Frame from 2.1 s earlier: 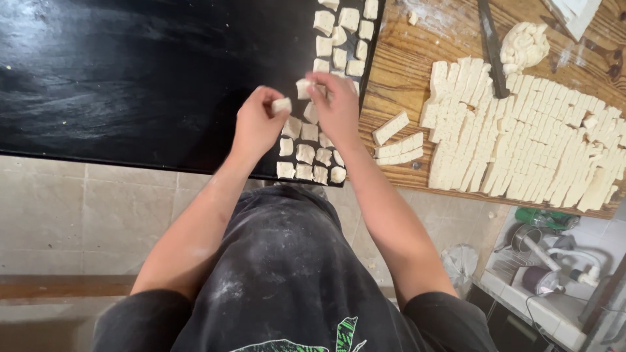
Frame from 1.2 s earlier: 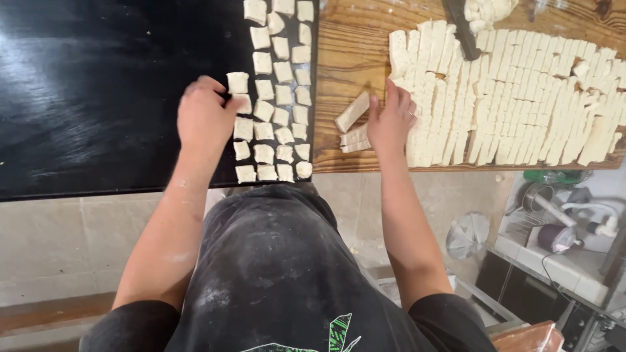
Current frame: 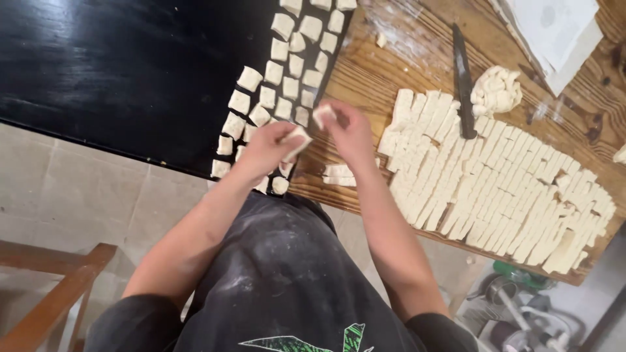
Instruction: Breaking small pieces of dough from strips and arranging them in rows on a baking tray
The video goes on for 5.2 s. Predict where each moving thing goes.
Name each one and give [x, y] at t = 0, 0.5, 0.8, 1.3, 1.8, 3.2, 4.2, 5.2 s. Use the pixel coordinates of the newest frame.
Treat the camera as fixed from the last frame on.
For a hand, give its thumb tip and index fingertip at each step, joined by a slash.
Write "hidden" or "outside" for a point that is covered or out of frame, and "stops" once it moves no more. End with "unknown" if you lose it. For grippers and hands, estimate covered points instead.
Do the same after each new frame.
short dough strip: [296, 143] [227, 75] [242, 75] [263, 13] [266, 7] stops
dough strip: [338, 171] [338, 171] [338, 171] [338, 171] [338, 171] [261, 92] [182, 129] [194, 163]
square dough piece: [324, 115] [256, 50] [253, 59] stops
square dough piece: hidden hidden hidden hidden hidden hidden [207, 116] [199, 130]
left hand: [303, 137]/[303, 131] [223, 84]/[223, 64] [232, 60]/[227, 46] [241, 21]/outside [228, 60]/[236, 48] [268, 89]/[272, 85] [178, 136]/[180, 116] [188, 174]/[181, 157]
right hand: [318, 118]/[322, 103] [239, 40]/[242, 25] [246, 22]/[247, 11] outside outside outside [198, 116]/[197, 103] [176, 139]/[176, 131]

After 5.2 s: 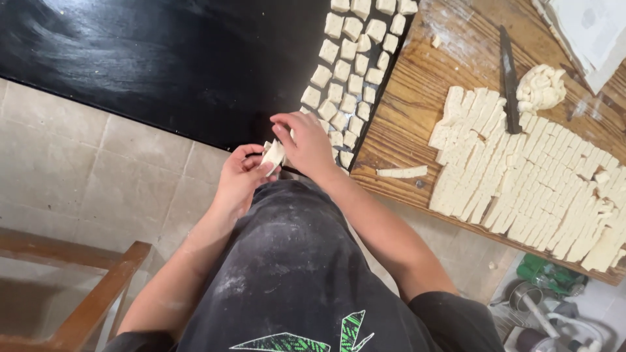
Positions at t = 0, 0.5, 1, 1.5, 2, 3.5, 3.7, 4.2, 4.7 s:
dough strip: [273, 156] [266, 151] [280, 131] stops
thin dough strip: [402, 172] [402, 172] [402, 172] [402, 172] [412, 173] [278, 107] [280, 104] [285, 88] [305, 37]
square dough piece: [281, 127] [276, 132] [282, 112] stops
left hand: [271, 166]/[262, 151] [265, 147]/[255, 139] [279, 139]/[267, 129] [302, 132]/[289, 115] [394, 174]/[399, 167] [274, 114]/[278, 97] [275, 110]/[275, 95] [284, 79]/[279, 70] [306, 47]/[300, 27]
right hand: [272, 132]/[270, 125] [271, 131]/[273, 119] [280, 106]/[281, 103] [352, 117]/[354, 103] [417, 179]/[423, 169] [291, 72]/[293, 62] [294, 63]/[294, 54] [299, 47]/[301, 37] [306, 27]/[305, 18]

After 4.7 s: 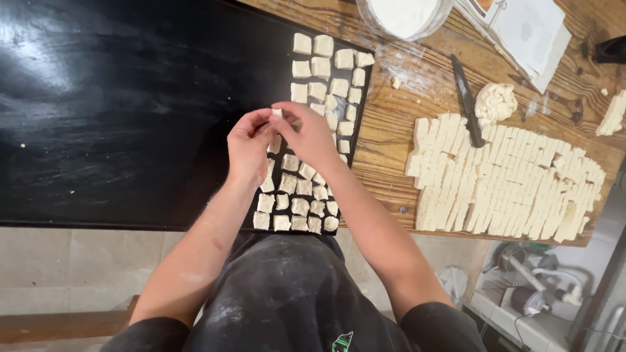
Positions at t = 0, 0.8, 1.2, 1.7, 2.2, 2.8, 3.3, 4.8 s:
thick dough strip: [420, 143] [420, 143] [420, 143] [420, 143] [420, 143] [431, 157] [371, 165] [262, 104]
small dough piece: hidden [291, 102] [273, 104] stops
square dough piece: hidden hidden hidden hidden hidden hidden [393, 139] [274, 77]
left hand: [279, 125]/[269, 108] [273, 120]/[266, 117] [277, 124]/[270, 119] [275, 145]/[264, 138] [355, 156]/[350, 143] [422, 177]/[423, 159] [379, 167]/[379, 152] [266, 107]/[259, 88]
right hand: [276, 113]/[274, 102] [293, 100]/[291, 92] [276, 99]/[273, 95] [332, 108]/[329, 94] [421, 136]/[423, 117] [437, 152]/[434, 144] [402, 140]/[394, 131] [273, 47]/[268, 36]

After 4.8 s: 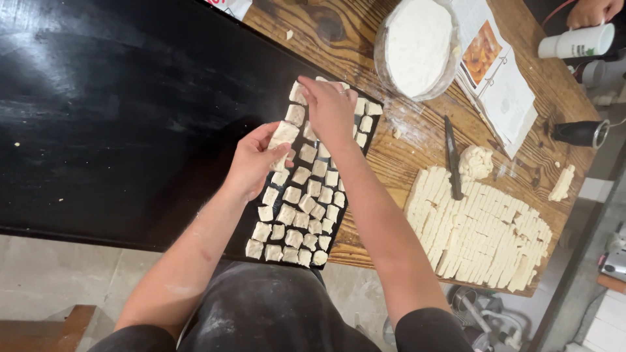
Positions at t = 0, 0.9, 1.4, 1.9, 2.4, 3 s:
thick dough strip: [283, 140] [260, 153] [231, 237] [238, 246] stops
long dough strip: [418, 193] [418, 193] [418, 193] [418, 193] [418, 193] [430, 200]
square dough piece: hidden hidden [255, 204] [239, 227] stops
left hand: [289, 146]/[284, 126] [262, 161]/[258, 144] [236, 241]/[231, 231] [240, 255]/[226, 232] [379, 244]/[374, 227] [408, 224]/[410, 208]
right hand: [303, 91]/[299, 80] [284, 103]/[287, 95] [255, 211]/[252, 200] [246, 231]/[247, 217] [418, 190]/[435, 170] [442, 209]/[456, 191]

